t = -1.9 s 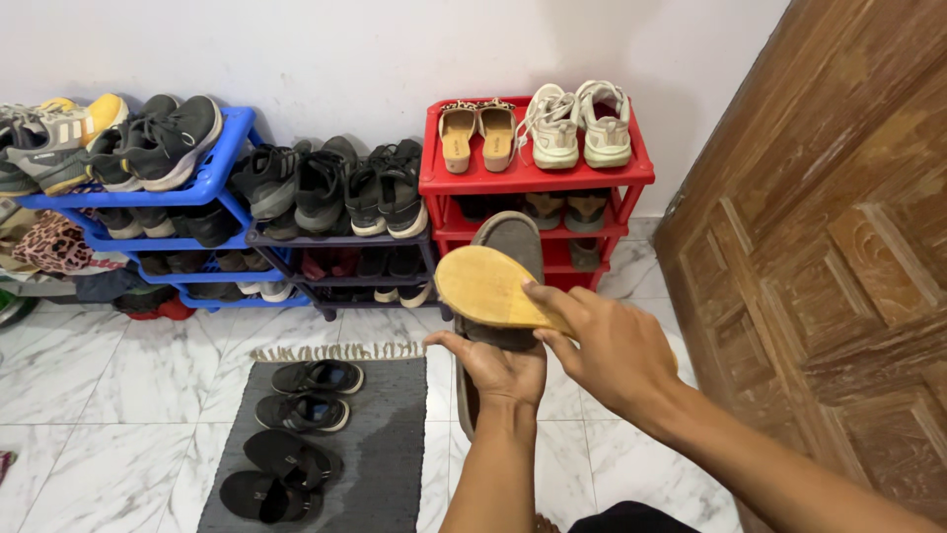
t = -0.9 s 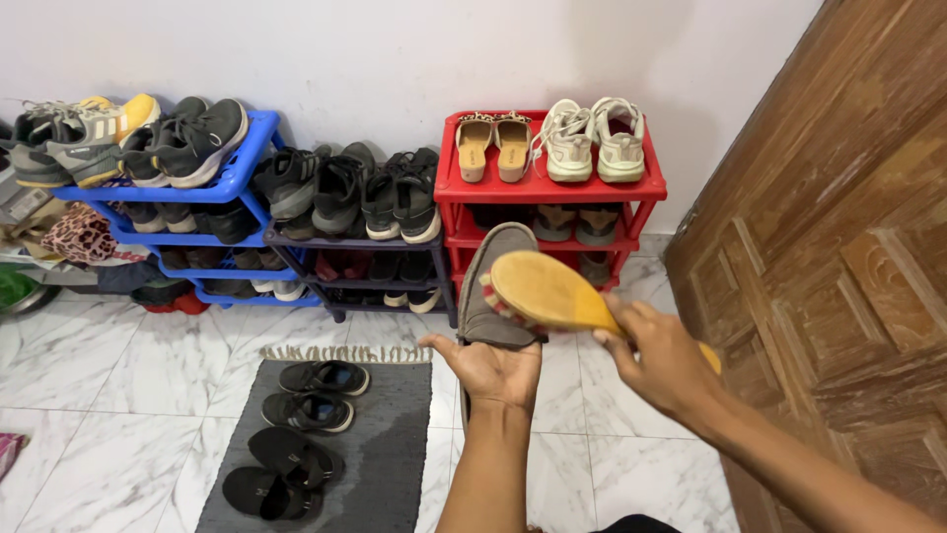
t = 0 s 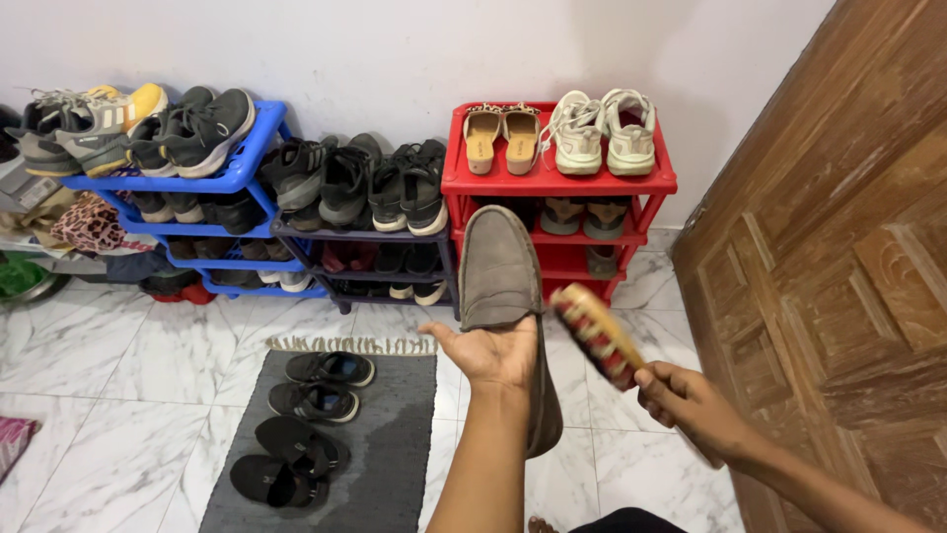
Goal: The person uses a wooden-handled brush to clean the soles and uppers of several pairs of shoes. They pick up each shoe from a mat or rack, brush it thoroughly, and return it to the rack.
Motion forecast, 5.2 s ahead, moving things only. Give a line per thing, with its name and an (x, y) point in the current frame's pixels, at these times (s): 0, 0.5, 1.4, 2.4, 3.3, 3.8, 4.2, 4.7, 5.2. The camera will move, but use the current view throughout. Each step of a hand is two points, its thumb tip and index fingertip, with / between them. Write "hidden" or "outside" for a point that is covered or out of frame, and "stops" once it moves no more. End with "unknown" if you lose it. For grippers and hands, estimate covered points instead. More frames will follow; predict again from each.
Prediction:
wooden-handled shoe brush: (617, 355) (622, 276) (610, 273) (612, 271) (599, 311) (602, 309) (580, 314) (577, 288) (584, 276)
gray-brown loafer: (505, 311) (557, 316) (550, 336) (543, 365) (524, 331) (516, 320) (525, 336) (521, 312) (504, 326)
left hand: (414, 323)/(477, 266) (449, 308)/(530, 269) (515, 267)/(553, 277) (493, 274)/(526, 277) (467, 249)/(496, 249) (441, 257)/(468, 250) (476, 251)/(477, 285) (462, 243)/(506, 278) (429, 266)/(489, 281)
right hand: (635, 370)/(627, 386) (602, 287)/(589, 299) (597, 270)/(586, 301) (653, 281)/(629, 250) (636, 322)/(620, 300) (577, 319)/(574, 347) (566, 303)/(573, 349) (580, 253)/(558, 312) (562, 298)/(608, 277)

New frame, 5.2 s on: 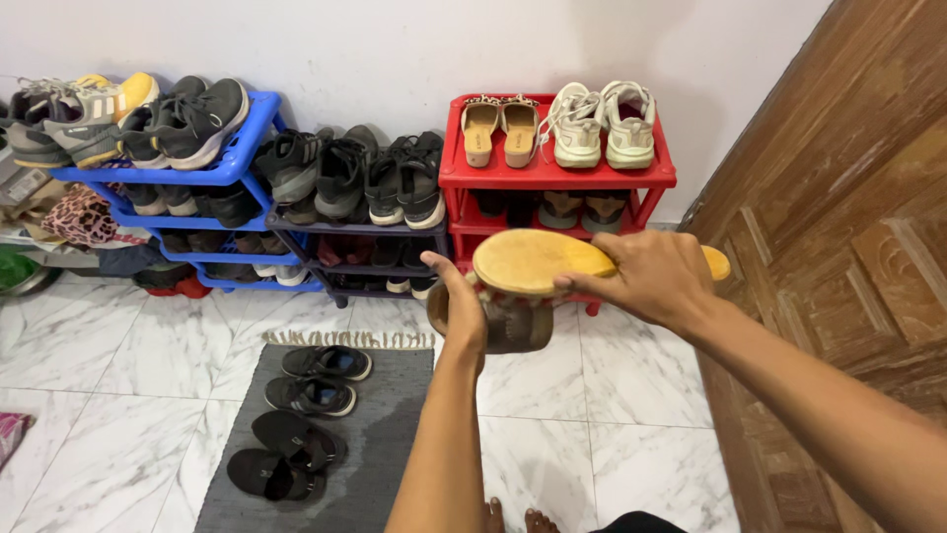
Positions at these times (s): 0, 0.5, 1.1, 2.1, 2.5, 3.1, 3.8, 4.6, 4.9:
wooden-handled shoe brush: (583, 264) (588, 268) (595, 228) (593, 188) (602, 276) (611, 336) (583, 301) (579, 226) (595, 275)
gray-brown loafer: (503, 315) (499, 316) (526, 308) (532, 340) (527, 341) (507, 294) (523, 314) (515, 301) (479, 300)
left hand: (427, 255)/(488, 270) (411, 250)/(446, 307) (438, 214)/(534, 245) (496, 209)/(523, 236) (460, 213)/(489, 231) (440, 197)/(466, 203) (443, 200)/(472, 212) (486, 221)/(475, 245) (445, 223)/(447, 252)
right hand: (561, 286)/(608, 264) (576, 294)/(620, 274) (578, 279)/(580, 276) (576, 214)/(615, 175) (595, 324)/(603, 245) (618, 380)/(613, 297) (567, 308)/(555, 340) (575, 248)/(599, 232) (598, 323)/(610, 245)

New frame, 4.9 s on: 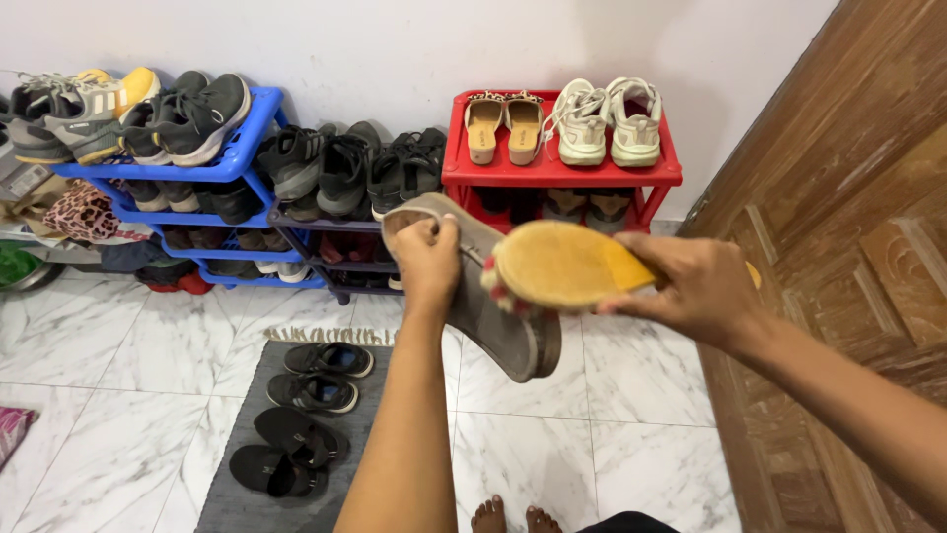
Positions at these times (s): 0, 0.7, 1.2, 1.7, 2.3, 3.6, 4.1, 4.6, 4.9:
wooden-handled shoe brush: (599, 269) (621, 335) (623, 207) (626, 167) (627, 208) (630, 212) (560, 260) (609, 252) (544, 222)
gray-brown loafer: (481, 293) (471, 289) (512, 280) (504, 285) (488, 286) (548, 288) (504, 277) (498, 302) (517, 324)
left hand: (449, 215)/(450, 244) (411, 257)/(420, 264) (435, 267)/(464, 280) (412, 265)/(505, 230) (400, 270)/(485, 230) (517, 248)/(537, 254) (448, 242)/(478, 230) (439, 268)/(484, 255) (461, 282)/(495, 279)
right hand: (602, 317)/(615, 239) (648, 371)/(631, 297) (577, 242)/(599, 254) (628, 189)/(629, 200) (608, 228)/(656, 199) (626, 202)/(624, 235) (574, 296)/(588, 263) (614, 287)/(630, 268) (548, 258)/(572, 217)

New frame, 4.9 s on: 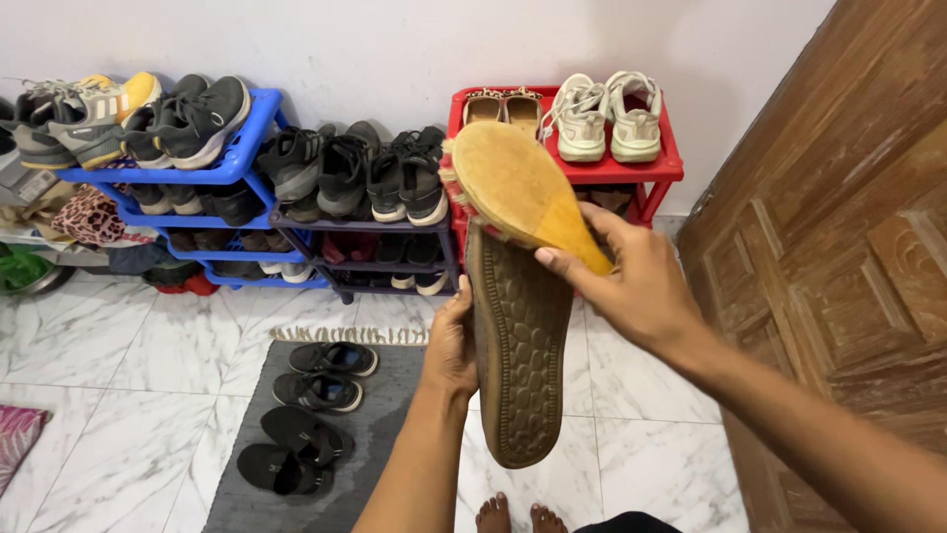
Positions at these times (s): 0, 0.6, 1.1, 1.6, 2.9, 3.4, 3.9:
wooden-handled shoe brush: (542, 216) (572, 261) (622, 308) (587, 344) (585, 318) (575, 321) (622, 356)
gray-brown loafer: (518, 318) (516, 309) (490, 292) (470, 289) (462, 280) (471, 268) (563, 303)
left hand: (461, 278)/(495, 274) (455, 260)/(487, 255) (430, 258)/(464, 251) (412, 262)/(440, 250) (428, 265)/(438, 280) (502, 252)/(500, 268) (556, 326)/(510, 311)
right hand: (546, 252)/(570, 210) (581, 313)/(589, 276) (622, 347)/(633, 319) (597, 384)/(605, 342) (536, 354)/(571, 324) (547, 334)/(563, 348) (600, 357)/(602, 363)

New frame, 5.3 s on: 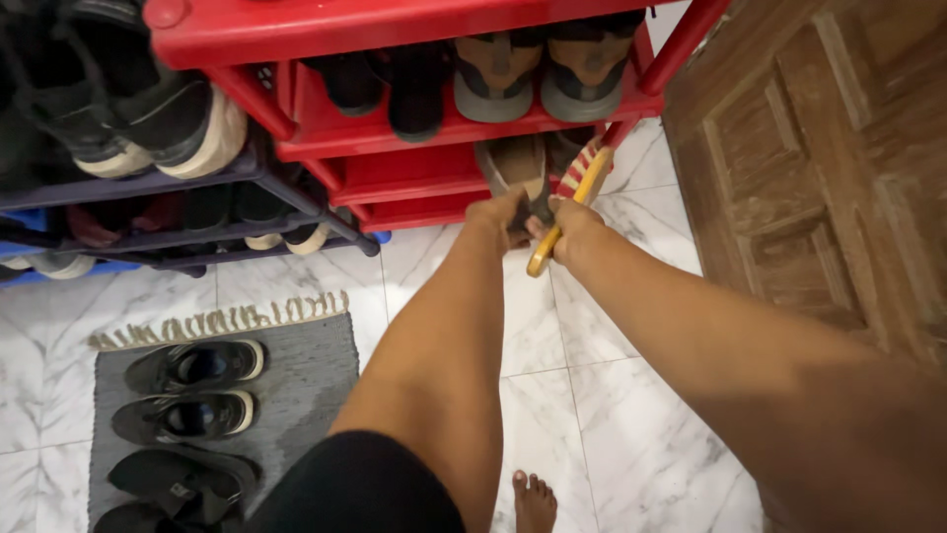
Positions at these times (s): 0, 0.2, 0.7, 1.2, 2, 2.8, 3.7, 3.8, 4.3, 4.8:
wooden-handled shoe brush: (571, 204) (575, 184) (573, 164) (567, 228) (560, 330) (550, 383) (445, 471) (414, 500) outside outside
gray-brown loafer: (515, 178) (517, 163) (521, 148) (509, 199) stops
left hand: (523, 187)/(518, 204) (520, 160)/(519, 178) (523, 143)/(521, 156) (483, 233)/(474, 240) (473, 362)/(468, 365) (408, 484)/(411, 484) outside outside outside outside
right hand: (553, 199)/(551, 201) (556, 184)/(552, 184) (549, 158)/(545, 158) (545, 232)/(541, 237) (537, 345)/(534, 351) (532, 402)/(535, 399) (438, 503)/(448, 488) outside/(420, 515) outside outside

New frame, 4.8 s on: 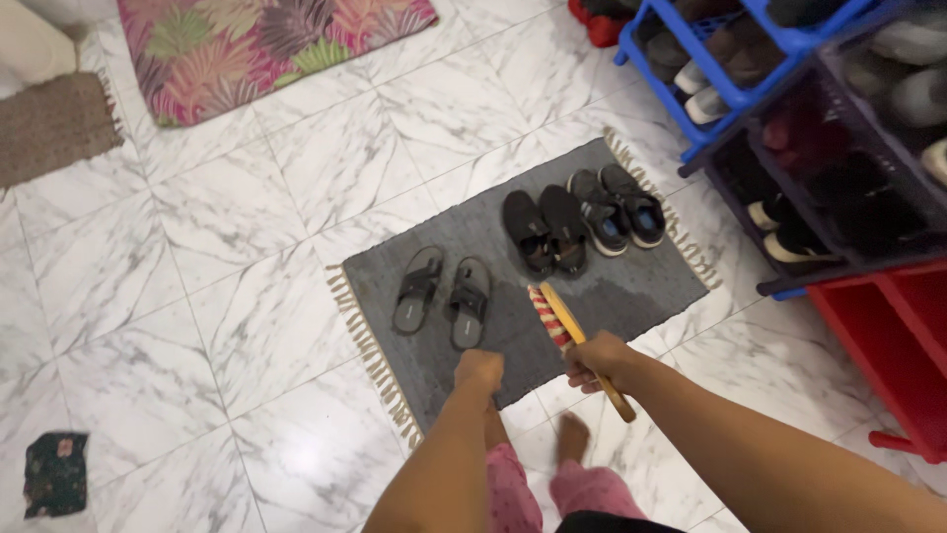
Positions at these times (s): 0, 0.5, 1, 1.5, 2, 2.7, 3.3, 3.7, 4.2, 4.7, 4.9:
wooden-handled shoe brush: (577, 343) (532, 318) (514, 313) (514, 315) (516, 311) (542, 300) (594, 318) (673, 356) (797, 415) outside outside
black strap sandal: (469, 302) (469, 302) (469, 302) (481, 308) (488, 331) (512, 322) (553, 345) (617, 371) (718, 413) (840, 437) (903, 463)
left hand: (494, 362)/(494, 370) (489, 350)/(481, 360) (474, 309)/(479, 320) (465, 305)/(478, 314) (488, 319)/(498, 330) (502, 318)/(505, 320) (521, 320)/(533, 331) (583, 336)/(591, 355) (653, 356)/(693, 378) (792, 406)/(826, 413) (898, 428)/(919, 430)
right hand: (566, 358)/(570, 363) (529, 333)/(536, 334) (511, 324)/(517, 326) (510, 325)/(520, 327) (511, 322)/(518, 325) (532, 312)/(549, 306) (573, 325)/(600, 327) (652, 358)/(680, 362) (770, 404)/(772, 415) (923, 449)/(909, 440) outside

